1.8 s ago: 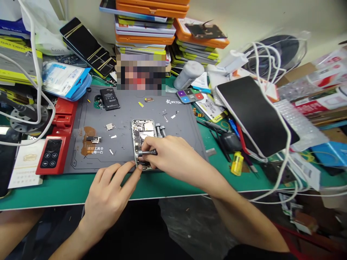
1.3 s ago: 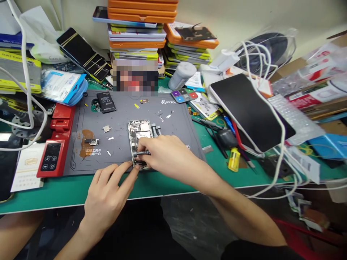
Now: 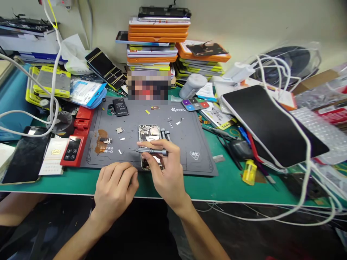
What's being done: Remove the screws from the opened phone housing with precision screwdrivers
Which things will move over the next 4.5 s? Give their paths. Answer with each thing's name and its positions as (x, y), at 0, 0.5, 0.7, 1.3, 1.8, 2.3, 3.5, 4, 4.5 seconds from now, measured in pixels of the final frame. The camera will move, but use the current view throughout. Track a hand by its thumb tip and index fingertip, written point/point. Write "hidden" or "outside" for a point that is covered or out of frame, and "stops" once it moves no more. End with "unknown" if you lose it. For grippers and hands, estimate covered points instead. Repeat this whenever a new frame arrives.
silver-grey precision screwdriver: (151, 151) (150, 149) (156, 150) (163, 156) (160, 157) (154, 159) (168, 155) stops
left hand: (133, 171)/(135, 171) (132, 171)/(136, 169) (134, 172)/(135, 170) (136, 169)/(143, 165) (136, 171)/(146, 164) (140, 174)/(144, 164) (143, 174)/(149, 166) stops
right hand: (146, 156)/(151, 143) (146, 153)/(149, 141) (152, 154)/(160, 140) (165, 154)/(169, 137) (163, 155)/(165, 137) (159, 156)/(161, 137) (159, 160)/(176, 143) (165, 158)/(173, 142) (168, 159)/(169, 143)

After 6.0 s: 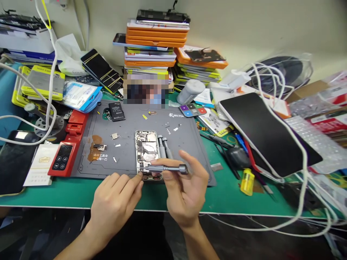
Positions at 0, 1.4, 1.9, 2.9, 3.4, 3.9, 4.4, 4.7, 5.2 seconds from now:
silver-grey precision screwdriver: (165, 168) (168, 170) (167, 170) (169, 173) (168, 172) (171, 172) (161, 172) (159, 172) (157, 170)
right hand: (164, 173)/(179, 153) (172, 171)/(178, 149) (170, 172)/(176, 150) (170, 177)/(181, 156) (169, 176)/(180, 155) (175, 174)/(187, 153) (158, 175)/(171, 159) (158, 175)/(168, 157) (154, 173)/(165, 156)

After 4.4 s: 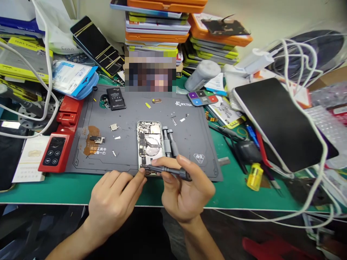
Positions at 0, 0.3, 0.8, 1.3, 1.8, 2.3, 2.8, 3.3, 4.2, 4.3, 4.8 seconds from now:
silver-grey precision screwdriver: (167, 171) (165, 170) (162, 169) (152, 160) (148, 163) (150, 166) (150, 163) (201, 138) (180, 144) (179, 143) (179, 147)
right hand: (162, 173)/(183, 158) (162, 172)/(178, 155) (157, 170)/(176, 154) (154, 162)/(152, 143) (148, 165)/(148, 146) (154, 164)/(150, 150) (152, 163)/(145, 151) (194, 135)/(203, 122) (171, 137)/(172, 140) (171, 138)/(173, 140) (171, 142)/(172, 145)

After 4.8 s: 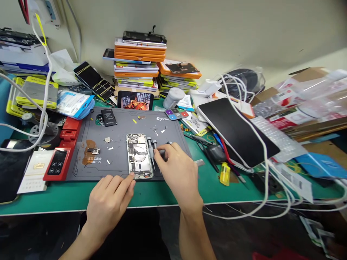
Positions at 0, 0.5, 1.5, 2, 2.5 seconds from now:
right hand: (156, 150)/(157, 153) (156, 151)/(157, 153) (166, 157)/(169, 149) (164, 156)/(166, 145) (163, 157)/(165, 145)

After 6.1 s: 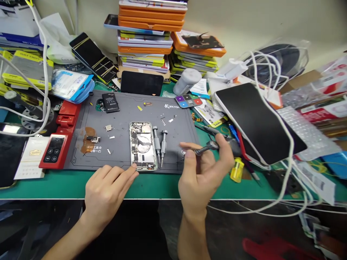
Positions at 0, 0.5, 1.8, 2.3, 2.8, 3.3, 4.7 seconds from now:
grey precision screwdriver: (206, 149) (163, 159) (158, 159) stops
right hand: (186, 152)/(213, 134) (157, 159)/(176, 141) (151, 161)/(171, 143) stops

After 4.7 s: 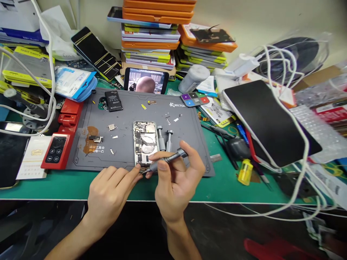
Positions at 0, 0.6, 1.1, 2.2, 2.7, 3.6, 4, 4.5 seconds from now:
grey precision screwdriver: (164, 161) (171, 163) (175, 167) (168, 165) (160, 163) (152, 164) (152, 166) (154, 167)
left hand: (136, 175)/(140, 166) (136, 176)/(140, 167) (131, 172)/(134, 170) (126, 173)/(128, 180) stops
right hand: (157, 162)/(179, 144) (163, 163)/(191, 146) (159, 165)/(198, 156) (156, 167)/(186, 151) (150, 166)/(175, 151) (144, 168)/(162, 153) (155, 172)/(163, 159) (161, 171)/(162, 158)

